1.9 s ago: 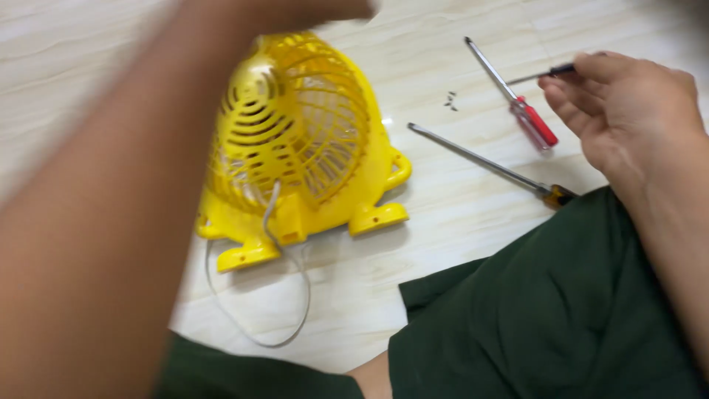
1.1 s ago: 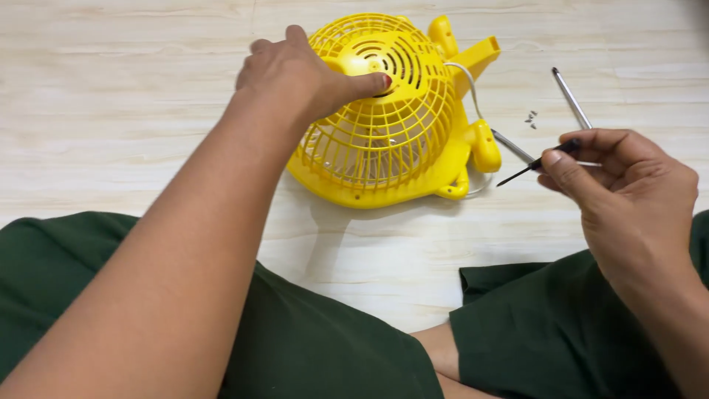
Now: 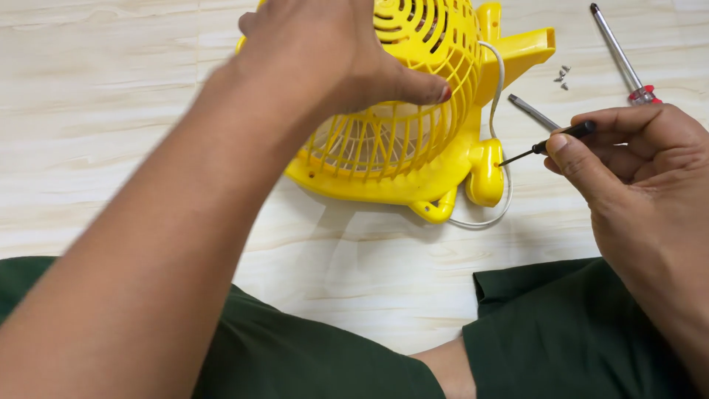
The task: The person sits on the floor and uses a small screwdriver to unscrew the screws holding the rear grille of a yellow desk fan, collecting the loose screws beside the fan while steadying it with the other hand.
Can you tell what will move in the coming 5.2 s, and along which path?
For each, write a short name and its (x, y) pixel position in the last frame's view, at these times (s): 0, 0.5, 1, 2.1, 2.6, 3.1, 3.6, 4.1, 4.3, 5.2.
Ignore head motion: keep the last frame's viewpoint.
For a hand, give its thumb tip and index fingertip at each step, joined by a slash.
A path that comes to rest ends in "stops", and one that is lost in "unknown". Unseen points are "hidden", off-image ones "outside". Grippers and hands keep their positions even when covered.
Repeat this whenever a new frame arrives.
yellow desk fan: (382, 89) (375, 98) (377, 94) (371, 86) (365, 88) (368, 88) (366, 86) (353, 73) (357, 76) (354, 83)
small black screwdriver: (543, 146) (533, 159) (515, 170) (511, 154) (500, 170) (505, 160) (504, 162) (531, 135) (513, 154) (514, 152)
left hand: (432, 106)/(375, 3) (416, 136)/(347, 19) (419, 138)/outside (412, 136)/outside (400, 133)/outside (409, 130)/outside (427, 110)/outside (511, 113)/(509, 94) (489, 154)/(496, 147) (512, 167)/(506, 163)
right hand: (559, 139)/(583, 127) (548, 159)/(575, 144) (525, 179)/(543, 164) (511, 156)/(514, 149) (518, 168)/(496, 154) (503, 151)/(518, 141) (545, 158)/(512, 150) (516, 140)/(534, 107) (524, 146)/(537, 119) (519, 159)/(518, 130)

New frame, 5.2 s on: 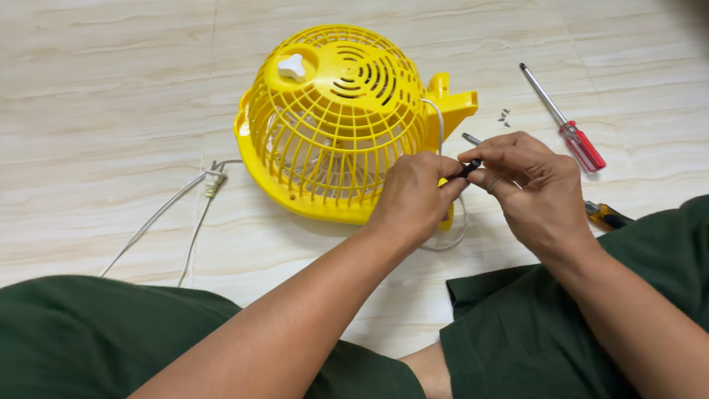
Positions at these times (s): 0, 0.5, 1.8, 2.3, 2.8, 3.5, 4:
left hand: (468, 182)/(464, 181) (467, 186)/(460, 181) (465, 189)/(457, 183) (424, 181)/(424, 162) (434, 173)/(448, 138) (450, 175)/(460, 140) (441, 172)/(451, 130)
right hand: (471, 175)/(467, 152) (476, 176)/(465, 162) (471, 181)/(464, 163) (470, 175)/(453, 160) (470, 175)/(464, 149) (464, 181)/(454, 153) (475, 174)/(466, 143)

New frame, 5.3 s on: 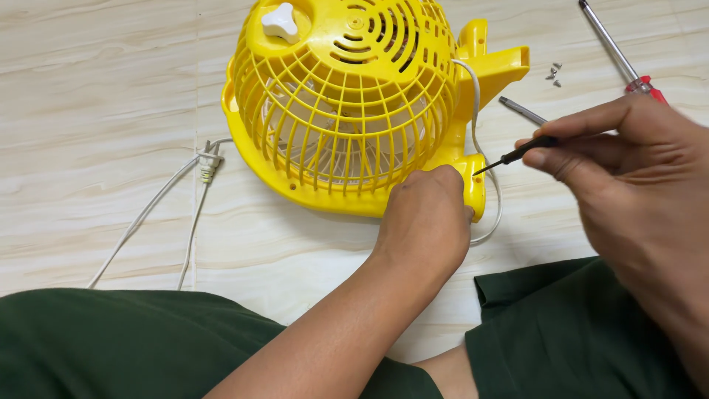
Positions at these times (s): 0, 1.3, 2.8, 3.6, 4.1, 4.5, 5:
small black screwdriver: (513, 156) (499, 163) hidden hidden hidden hidden hidden
red-handled screwdriver: (633, 79) (633, 79) (633, 79) outside (597, 93) (592, 106) (589, 107)
left hand: (466, 211)/(450, 200) (465, 210)/(451, 200) (485, 206)/(457, 192) (468, 217)/(435, 180) (469, 213)/(444, 174) stops
right hand: (540, 151)/(555, 132) (523, 157)/(519, 144) (661, 211)/(676, 182) (632, 53)/(674, 39) (633, 58)/(665, 49) (632, 51)/(661, 49) (644, 39)/(665, 41)

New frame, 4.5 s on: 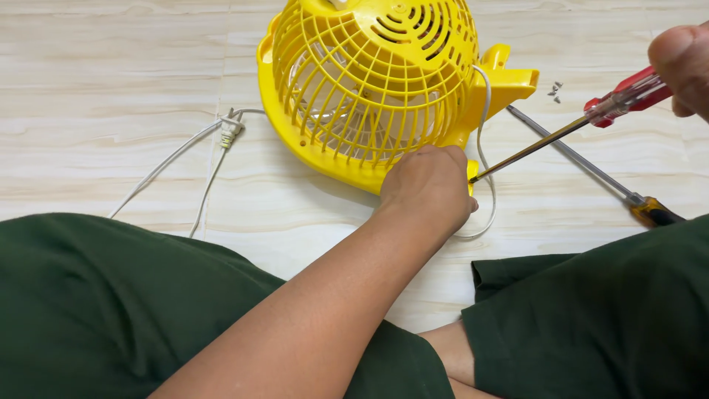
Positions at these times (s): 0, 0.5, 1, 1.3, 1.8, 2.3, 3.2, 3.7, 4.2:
small black screwdriver: hidden hidden hidden hidden (515, 166) (507, 170) (494, 171) stops
red-handled screwdriver: (592, 115) (591, 113) (679, 50) (639, 141) stops
left hand: (471, 207)/(450, 172) (472, 206)/(451, 171) (452, 163)/(450, 151) (462, 190)/(457, 185) (467, 214)/(446, 204) stops
right hand: (625, 78)/(646, 83) (636, 69)/(650, 77) (645, 72)/(648, 66) (656, 72)/(647, 58) (545, 152)/(550, 135) (524, 156)/(543, 150) (507, 162)/(518, 157) (503, 166)/(513, 154) (507, 165)/(505, 144)

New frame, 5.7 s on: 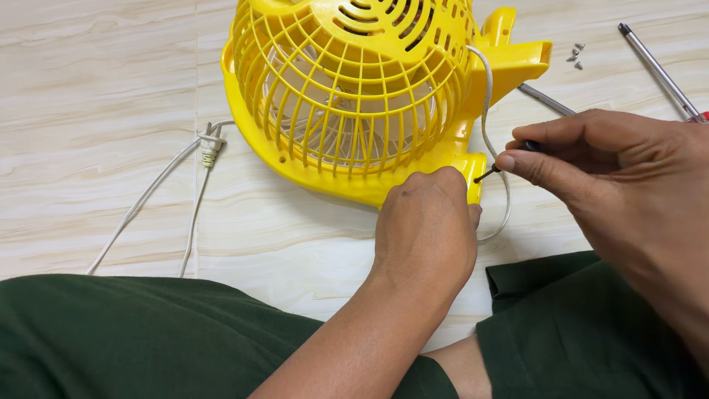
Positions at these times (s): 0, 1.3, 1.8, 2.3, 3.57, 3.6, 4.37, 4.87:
yellow desk fan: (354, 80) (355, 82) (355, 83) (355, 79) (354, 80) (354, 80) (354, 79) (370, 87)
small black screwdriver: (500, 165) (517, 148) (502, 157) (493, 162) (515, 153) (515, 152) (502, 165) (599, 117)
left hand: (474, 211)/(452, 203) (511, 164)/(487, 158) (507, 170)/(506, 163) (500, 173)/(505, 159) (504, 174)/(487, 162) (505, 174)/(490, 159) (459, 162)/(470, 148) (524, 172)/(514, 167)
right hand: (515, 156)/(519, 134) (510, 163)/(516, 125) (511, 159)/(502, 136) (505, 164)/(496, 143) (501, 169)/(504, 140) (501, 168)/(503, 141) (517, 156)/(517, 127) (650, 90)/(659, 55)

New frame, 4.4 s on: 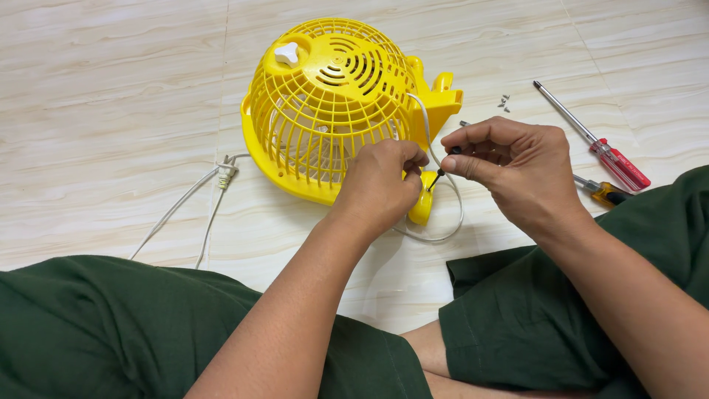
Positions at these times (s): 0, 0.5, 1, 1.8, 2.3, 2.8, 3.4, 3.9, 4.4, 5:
yellow desk fan: (332, 113) (343, 118) (343, 118) (343, 118) (343, 118) (343, 118) (332, 133) stops
small black screwdriver: (442, 171) (496, 131) (560, 105) (647, 69) (625, 73) (642, 73) (541, 124) (460, 154) (452, 162) (449, 161)
left hand: (414, 172)/(423, 163) (460, 176)/(455, 175) (511, 104)/(511, 107) (491, 111)/(500, 108) (487, 108)/(495, 107) (423, 38)/(393, 25) (340, 143)/(316, 52) (345, 138)/(318, 42) (346, 141)/(318, 49) (346, 143)/(318, 42)
right hand: (451, 163)/(449, 143) (520, 112)/(522, 90) unknown

